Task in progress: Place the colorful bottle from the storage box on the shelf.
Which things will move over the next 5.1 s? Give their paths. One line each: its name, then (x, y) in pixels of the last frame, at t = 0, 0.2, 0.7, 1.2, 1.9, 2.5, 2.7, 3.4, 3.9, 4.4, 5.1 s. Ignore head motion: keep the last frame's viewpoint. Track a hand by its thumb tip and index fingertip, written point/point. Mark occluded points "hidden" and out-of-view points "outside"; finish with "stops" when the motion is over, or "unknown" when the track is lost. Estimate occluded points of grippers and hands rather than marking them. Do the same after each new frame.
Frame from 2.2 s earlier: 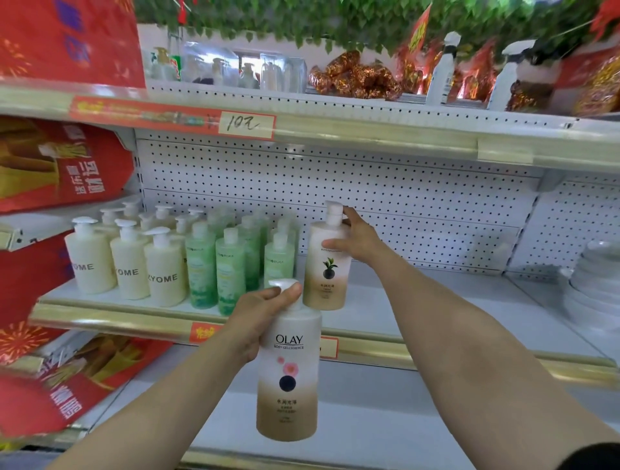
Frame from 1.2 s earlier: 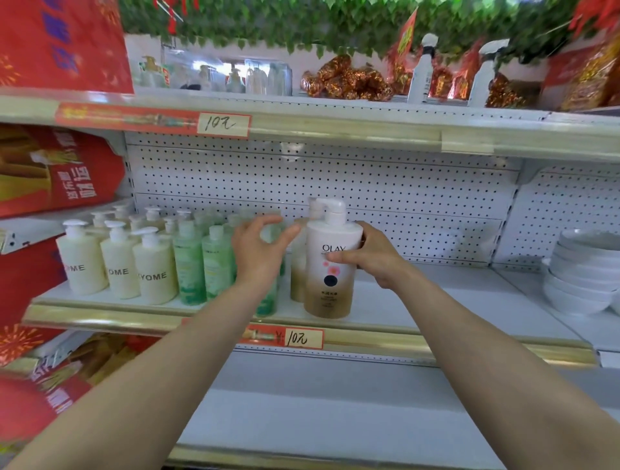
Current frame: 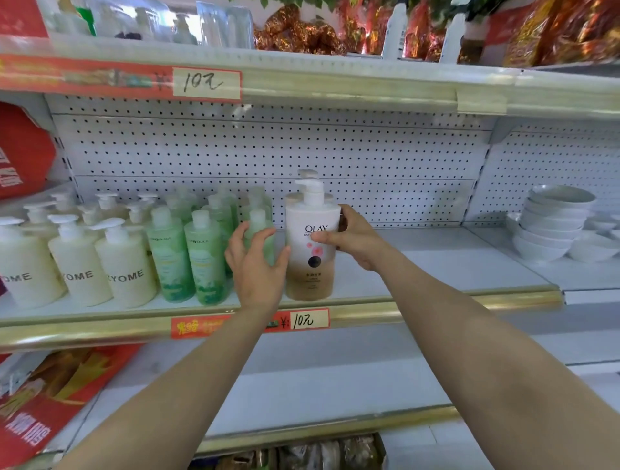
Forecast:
white and purple Lux pump bottle: hidden hidden hidden outside outside outside outside (533, 408) (494, 277) (385, 242) (370, 240)
magenta Lux pump bottle: hidden hidden hidden outside outside outside outside (515, 465) (446, 394) (362, 364) (352, 315)
left hand: (286, 247)/(276, 232) (287, 247)/(276, 230) (400, 228)/(360, 211) (494, 322)/(450, 305) outside outside outside (528, 404)/(508, 402) (477, 319)/(459, 326) (387, 289)/(366, 294) (381, 244)/(368, 247)
right hand: (313, 239)/(325, 217) (312, 237)/(325, 217) (434, 223)/(434, 194) (527, 310)/(512, 285) outside/(475, 465) outside outside (537, 354)/(530, 349) (505, 197)/(494, 202) (390, 180)/(386, 180) (374, 185)/(370, 175)

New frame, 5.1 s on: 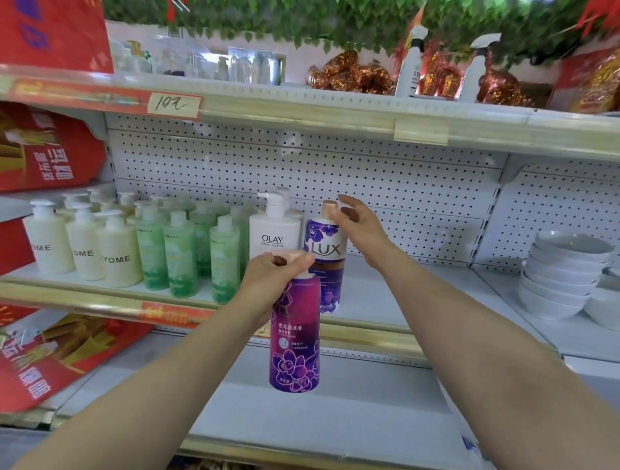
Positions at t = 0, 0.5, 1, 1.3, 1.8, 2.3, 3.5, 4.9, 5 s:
white and purple Lux pump bottle: (325, 260) (323, 277) (332, 264) stops
magenta Lux pump bottle: (294, 330) (359, 267) (377, 262) (372, 272) stops
left hand: (312, 259)/(304, 261) (387, 183)/(360, 198) (354, 249)/(342, 223) (350, 254)/(339, 225) (348, 256)/(339, 225) (381, 235)/(353, 214) outside outside outside
right hand: (331, 206)/(336, 198) (352, 249)/(358, 224) (373, 252)/(381, 228) (372, 264)/(378, 242) (372, 264)/(378, 243) (409, 232)/(420, 210) outside outside outside

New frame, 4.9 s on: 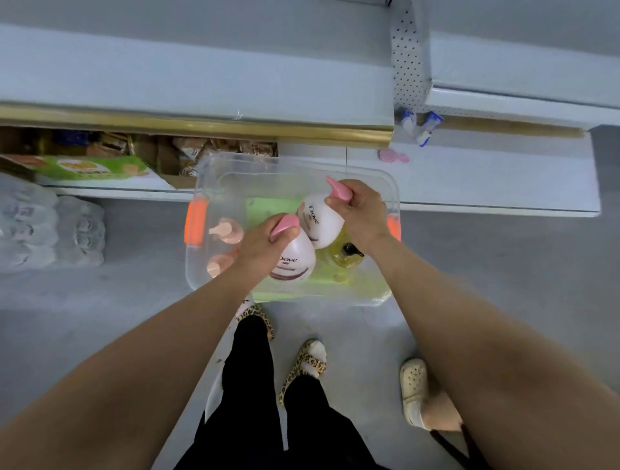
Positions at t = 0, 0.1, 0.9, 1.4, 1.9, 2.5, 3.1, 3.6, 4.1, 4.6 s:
right hand: (327, 203)/(333, 191) (333, 191)/(343, 178) unknown

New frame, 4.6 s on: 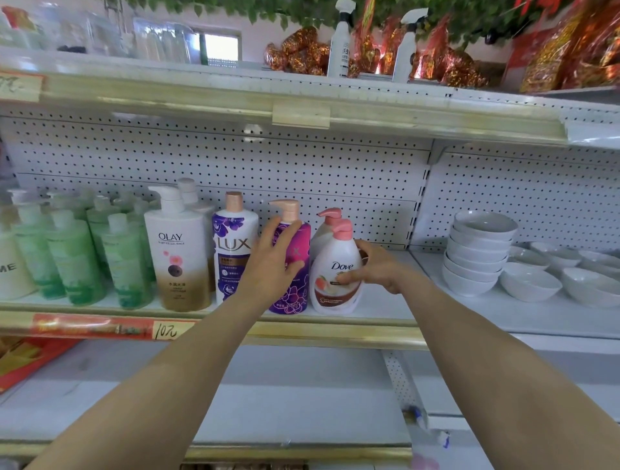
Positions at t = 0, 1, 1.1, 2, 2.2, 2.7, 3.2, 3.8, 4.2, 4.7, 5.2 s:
yellow bottle with black pump: hidden outside outside outside outside outside outside outside outside (442, 332) (404, 276)
yellow bottle with black pump: hidden outside outside outside outside outside outside outside outside (413, 425) (382, 374)
left hand: (300, 260)/(295, 219) (416, 310)/(377, 285) (430, 339)/(389, 310) outside outside outside outside outside outside (404, 361)/(409, 368) (384, 314)/(385, 318)
right hand: (337, 284)/(341, 253) (465, 305)/(463, 266) (480, 333)/(475, 291) outside outside outside outside outside (405, 458)/(403, 450) (450, 289)/(452, 289) (402, 236)/(406, 238)

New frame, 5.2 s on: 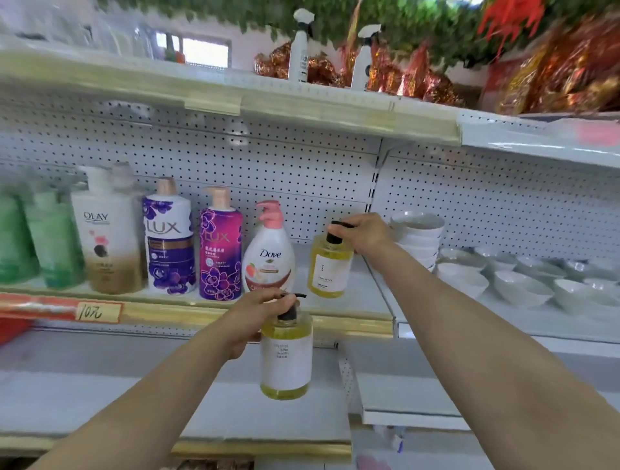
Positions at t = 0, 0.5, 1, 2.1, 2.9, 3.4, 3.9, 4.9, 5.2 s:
yellow bottle with black pump: (330, 266) (319, 263) (320, 261) (307, 252) stops
yellow bottle with black pump: (287, 353) (290, 328) (303, 308) (327, 278) (319, 280) stops
left hand: (295, 295)/(299, 300) (295, 275)/(297, 278) (314, 257)/(312, 263) (292, 263)/(287, 242) (290, 265)/(287, 237) (290, 264)/(286, 236) (291, 267)/(284, 236) outside/(208, 462) outside
right hand: (326, 226)/(330, 228) (314, 228)/(320, 229) (332, 226)/(346, 223) (319, 286)/(335, 261) (307, 279)/(324, 269) (305, 281)/(324, 257) (316, 279)/(338, 262) outside/(316, 428) outside

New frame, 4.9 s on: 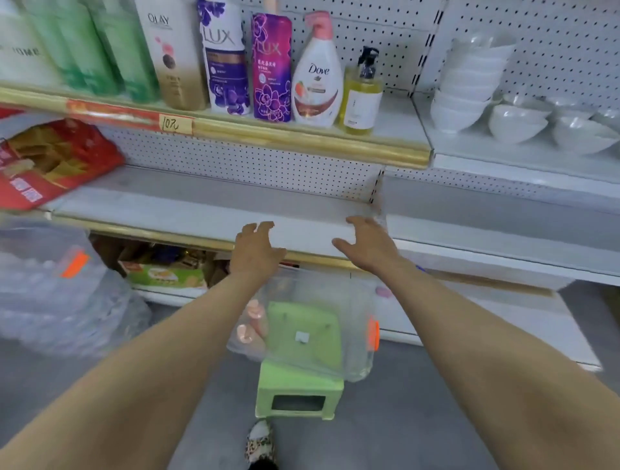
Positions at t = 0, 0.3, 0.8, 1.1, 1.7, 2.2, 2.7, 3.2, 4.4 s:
slim pale pink pump bottle: (257, 314) (257, 314) (250, 305) (244, 306) (261, 302) (313, 306) (338, 237) (399, 105) (415, 73)
slim pale pink pump bottle: (249, 339) (249, 339) (246, 330) (254, 332) (263, 338) (284, 330) (304, 261) (329, 152) (379, 117)
left hand: (281, 251)/(270, 226) (258, 305)/(245, 289) (248, 343)/(245, 324) (258, 340)/(260, 327) (272, 345)/(274, 336) (285, 334)/(288, 327) (308, 228)/(310, 228) (339, 94)/(348, 100) (379, 51)/(389, 58)
right hand: (335, 239)/(349, 218) (299, 284)/(311, 273) (245, 314)/(250, 301) (244, 316)/(252, 300) (265, 300)/(271, 294) (322, 284)/(325, 285) (356, 208)/(355, 208) (436, 40)/(424, 45) (404, 44)/(411, 25)

